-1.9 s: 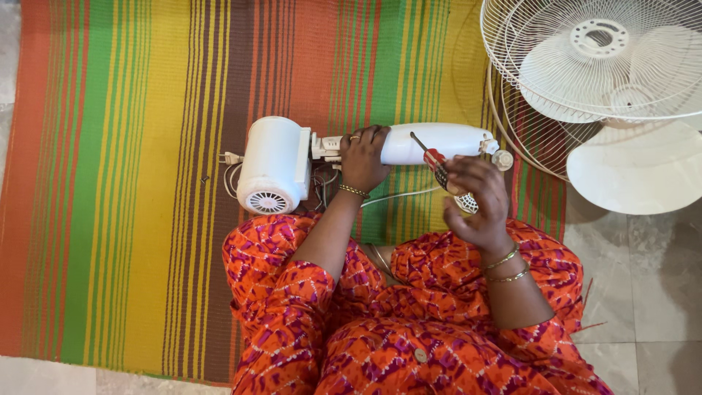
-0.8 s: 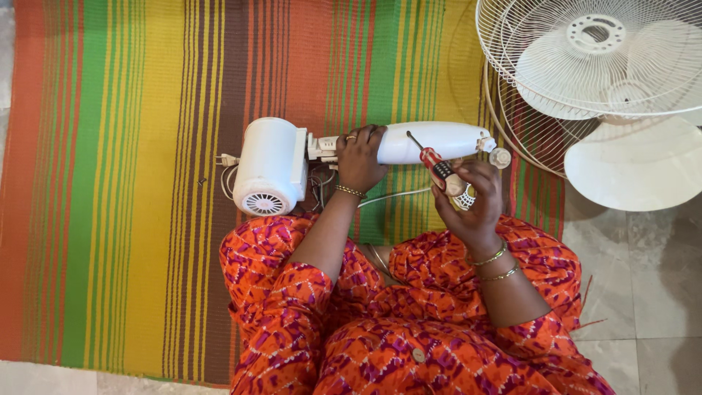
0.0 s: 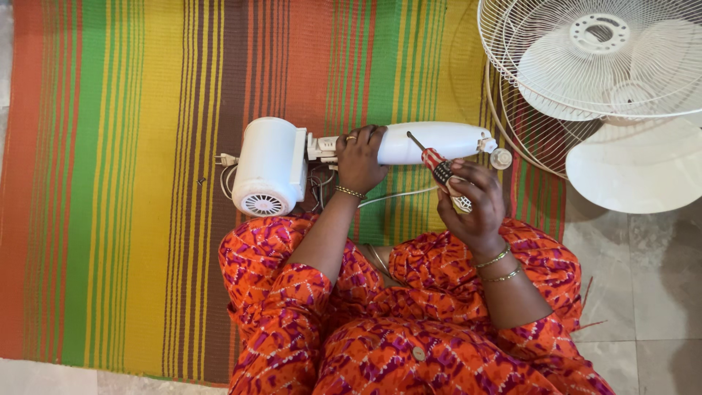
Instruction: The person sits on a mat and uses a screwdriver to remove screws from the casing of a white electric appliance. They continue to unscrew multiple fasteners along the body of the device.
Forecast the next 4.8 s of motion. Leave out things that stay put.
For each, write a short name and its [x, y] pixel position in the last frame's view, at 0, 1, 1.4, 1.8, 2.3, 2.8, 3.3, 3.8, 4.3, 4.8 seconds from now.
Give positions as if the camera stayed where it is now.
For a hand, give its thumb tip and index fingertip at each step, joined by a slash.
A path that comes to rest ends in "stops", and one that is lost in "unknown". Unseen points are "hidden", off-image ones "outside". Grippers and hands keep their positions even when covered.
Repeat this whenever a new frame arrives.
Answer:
red and black handled screwdriver: [433, 160] [429, 169] [421, 171] [425, 169] [426, 170] [422, 174] stops
right hand: [441, 188]/[454, 183] [426, 184]/[460, 182] [444, 209]/[434, 187] [429, 173]/[461, 168] [428, 188]/[466, 194] [422, 202]/[443, 186] [432, 196]/[446, 186] [429, 201]/[454, 192] [433, 202]/[441, 185] [437, 194]/[447, 175]

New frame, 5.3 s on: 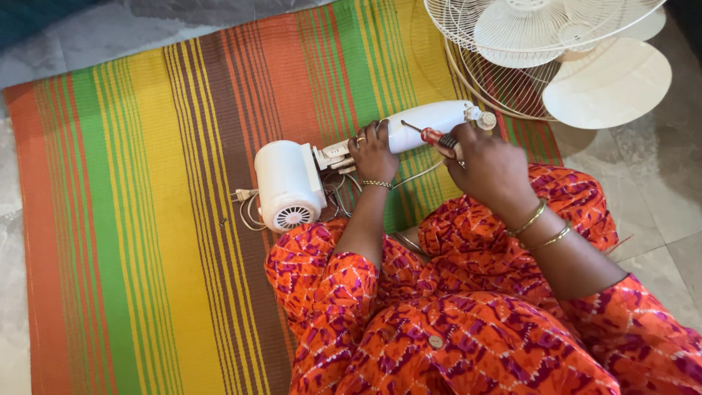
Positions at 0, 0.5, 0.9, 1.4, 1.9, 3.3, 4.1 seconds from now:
right hand: [446, 158]/[463, 140] [453, 152]/[451, 140] [449, 146]/[474, 150] [442, 144]/[476, 151] [437, 153]/[470, 151] [453, 159]/[442, 140] [450, 172]/[472, 149]

